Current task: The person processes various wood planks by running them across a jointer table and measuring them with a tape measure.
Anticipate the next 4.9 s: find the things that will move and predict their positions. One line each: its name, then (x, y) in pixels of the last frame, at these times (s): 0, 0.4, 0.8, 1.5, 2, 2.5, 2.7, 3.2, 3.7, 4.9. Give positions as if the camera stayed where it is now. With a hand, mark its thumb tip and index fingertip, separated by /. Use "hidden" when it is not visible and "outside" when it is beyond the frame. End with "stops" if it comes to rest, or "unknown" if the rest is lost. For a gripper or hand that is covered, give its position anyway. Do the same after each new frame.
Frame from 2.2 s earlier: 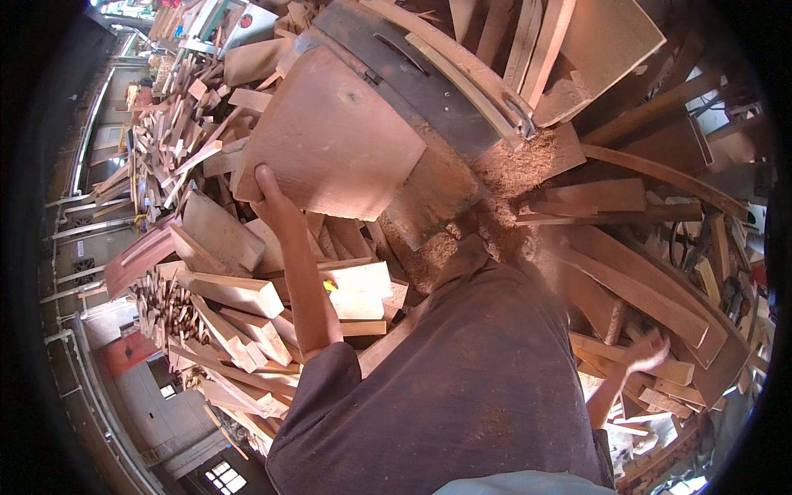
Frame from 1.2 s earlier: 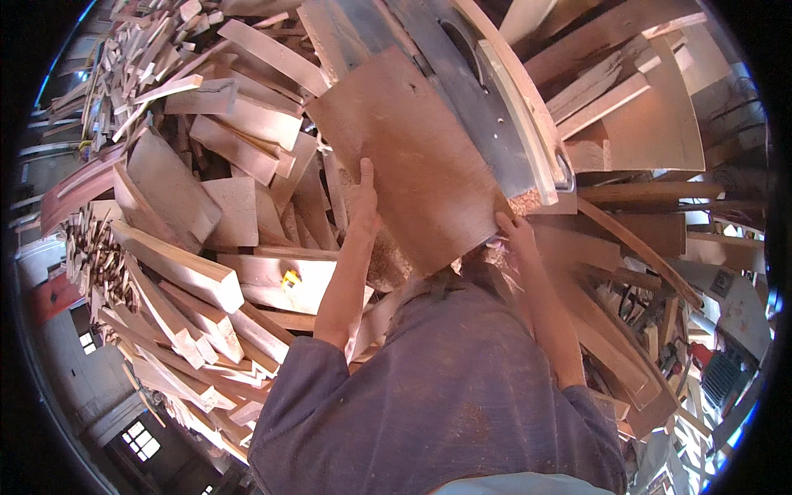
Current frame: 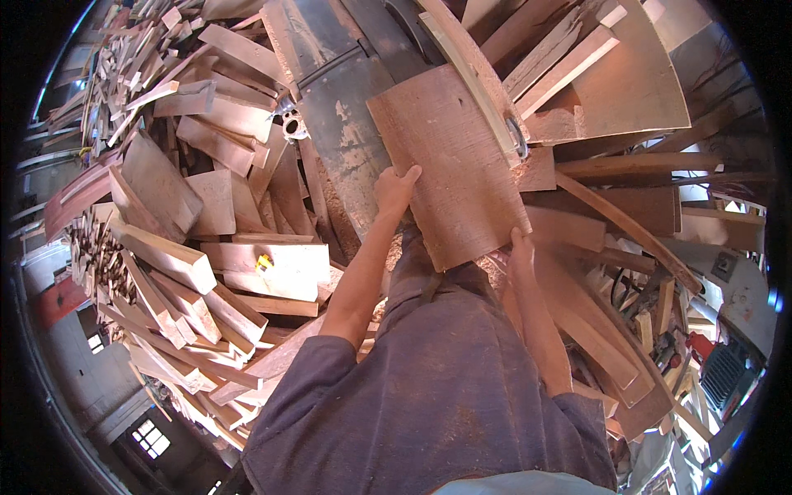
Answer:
wide reddish wooden board: (448, 166) (447, 161) (440, 145) (437, 138) (430, 128) (429, 116) (428, 110) (421, 104) (415, 97) (404, 83)
left hand: (418, 170)/(404, 176) (414, 164)/(400, 169) (405, 145)/(391, 155) (403, 138)/(389, 147) (394, 128)/(381, 138) (392, 114)/(381, 124) (390, 112)/(376, 123) (385, 106)/(363, 114) (394, 123)/(367, 113) (448, 145)/(438, 117)
right hand: (514, 227)/(508, 227) (504, 228)/(499, 248) (497, 211)/(492, 232) (494, 203)/(490, 223) (488, 191)/(483, 211) (486, 176)/(481, 196) (485, 173)/(481, 193) (480, 164)/(478, 180) (477, 155)/(475, 172) (464, 134)/(461, 151)

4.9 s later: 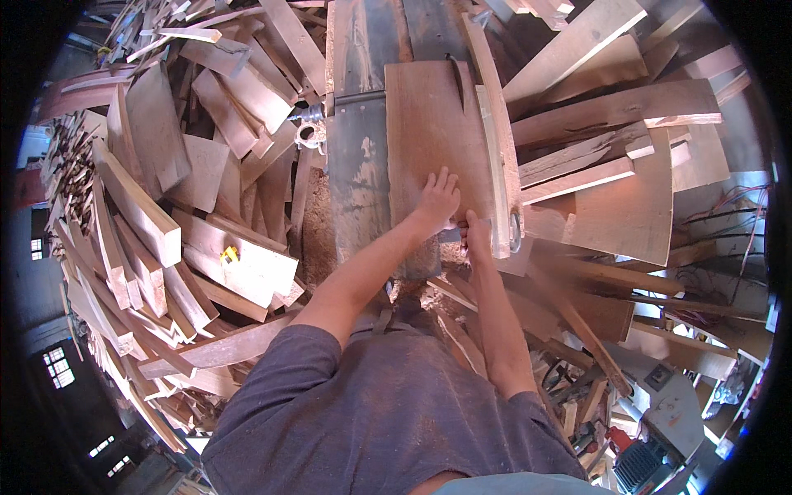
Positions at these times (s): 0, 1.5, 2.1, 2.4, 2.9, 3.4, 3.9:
wide reddish wooden board: (434, 142) (431, 116) (428, 104) (426, 99) (425, 92) (424, 84) (423, 78)
left hand: (449, 214)/(452, 187) (447, 193)/(449, 165) (445, 180)/(447, 150) (444, 172)/(446, 146) (443, 164)/(444, 136) (442, 156)/(444, 129) (441, 146)/(442, 119)
right hand: (467, 210)/(459, 223) (491, 186)/(488, 170) (488, 173)/(486, 157) (488, 165)/(485, 151) (487, 162)/(483, 142) (485, 153)/(482, 133) (484, 142)/(480, 128)

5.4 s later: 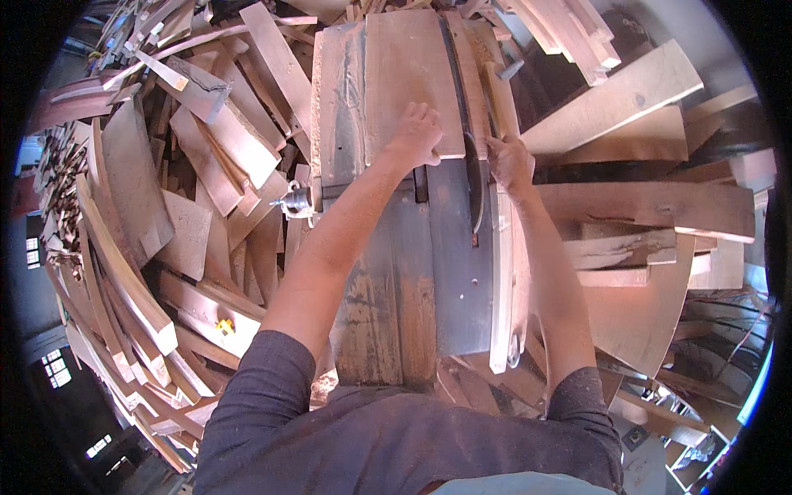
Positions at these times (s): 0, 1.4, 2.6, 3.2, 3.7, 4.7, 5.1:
wide reddish wooden board: (411, 82) (397, 61) (408, 60) (385, 72) (300, 292) (342, 377) (356, 372)
narrow wooden strip: (470, 84) (549, 88) (433, 347) (420, 320) (418, 315) (430, 329) (430, 329)
left hand: (431, 159)/(431, 127) (366, 114)/(361, 120) (368, 92)/(372, 99) (336, 104)/(344, 111) (286, 377)/(308, 373) (318, 407)/(332, 394) (351, 401)/(366, 389)
right hand: (491, 152)/(487, 141) (555, 93)/(550, 88) (440, 429)/(449, 395) (439, 392)/(453, 370) (409, 398)/(420, 369) (361, 442)/(344, 434) (392, 432)/(385, 418)

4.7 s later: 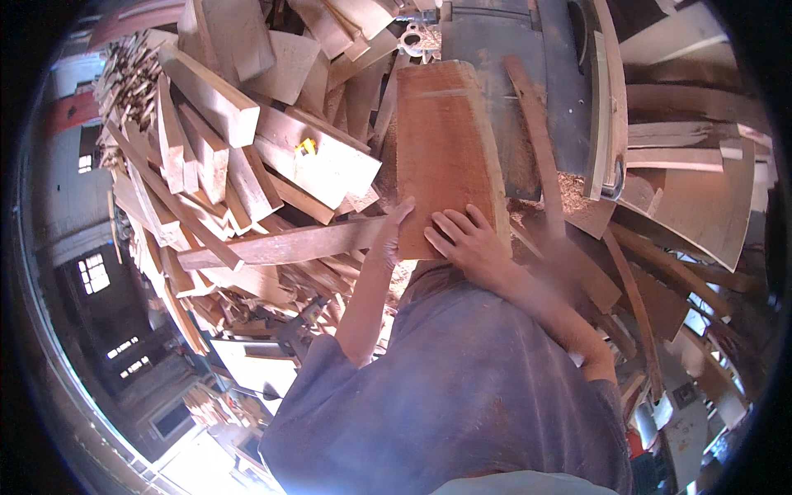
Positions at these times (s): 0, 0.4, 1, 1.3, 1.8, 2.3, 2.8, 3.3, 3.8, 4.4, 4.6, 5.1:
wide reddish wooden board: (448, 155) (461, 161) (489, 135) (529, 142) (520, 143) (525, 157) (598, 253) (575, 335) (562, 352) (577, 356) (579, 351) (575, 349)
left hand: (406, 197)/(421, 197) (444, 204)/(460, 202) (504, 202)/(517, 192) (514, 194)/(522, 182) (475, 154)/(482, 163) (492, 131)/(512, 148) (568, 207)/(576, 220) (561, 301)/(561, 283) (547, 272)/(541, 264) (535, 268)/(531, 257) (523, 257)/(519, 246) (513, 256)/(507, 251)
right hand: (448, 249)/(432, 230) (485, 250)/(484, 220) (511, 236)/(534, 199) (533, 243)/(552, 220) (527, 247)/(548, 226) (513, 246)/(544, 221) (566, 350)/(596, 336) (553, 367)/(546, 373) (552, 376)/(548, 373) (579, 378)/(575, 375) (584, 370)/(581, 368) (587, 376)/(584, 378)

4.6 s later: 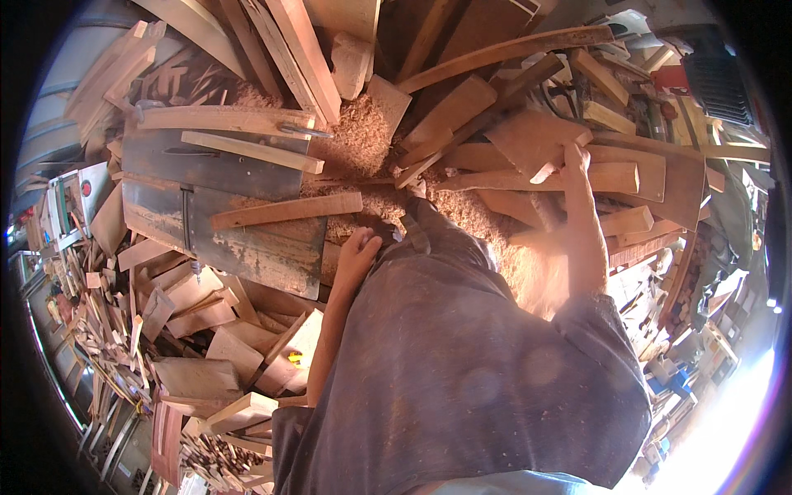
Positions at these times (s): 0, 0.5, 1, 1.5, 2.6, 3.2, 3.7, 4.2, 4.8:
narrow wooden strip: (286, 209) (286, 209) (286, 209) (275, 211) (286, 257) (244, 246) (337, 230) (250, 138) (327, 229)
left hand: (377, 239)/(373, 235) (376, 249)/(374, 249) (362, 253)/(359, 252) (321, 269)/(328, 267) (278, 250)/(273, 254) (260, 261)/(264, 246) (320, 294)/(324, 291) (316, 281)/(319, 278) (313, 284)/(318, 279)
right hand: (561, 139)/(560, 141) (575, 129)/(579, 132) (424, 165)/(429, 149) (351, 227)/(348, 210) (355, 286)/(349, 264) (336, 276)/(328, 247) (414, 242)/(413, 227) (377, 254)/(376, 227) (416, 244)/(416, 230)

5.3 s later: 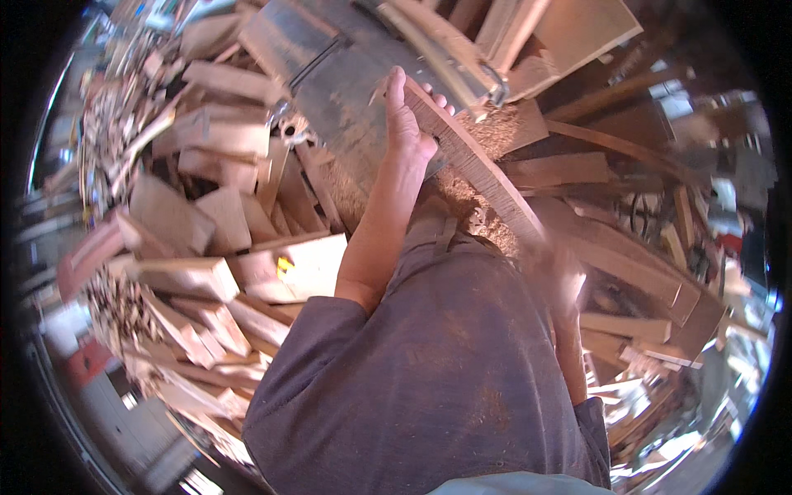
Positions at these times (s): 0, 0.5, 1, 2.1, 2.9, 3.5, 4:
narrow wooden strip: (476, 167) (534, 166) (576, 273) (643, 358) (626, 261) (441, 148) (383, 133)
left hand: (393, 69)/(424, 86) (521, 41)/(529, 74) (663, 188)/(648, 202) (530, 248)/(525, 244) (616, 244)/(613, 251) (423, 131)/(444, 138) (398, 139)/(384, 132)
right hand: (542, 258)/(553, 249) (534, 284)/(548, 280) (503, 329)/(511, 334) (624, 346)/(617, 339) (562, 343)/(550, 322) (498, 215)/(487, 205) (432, 198)/(426, 174)

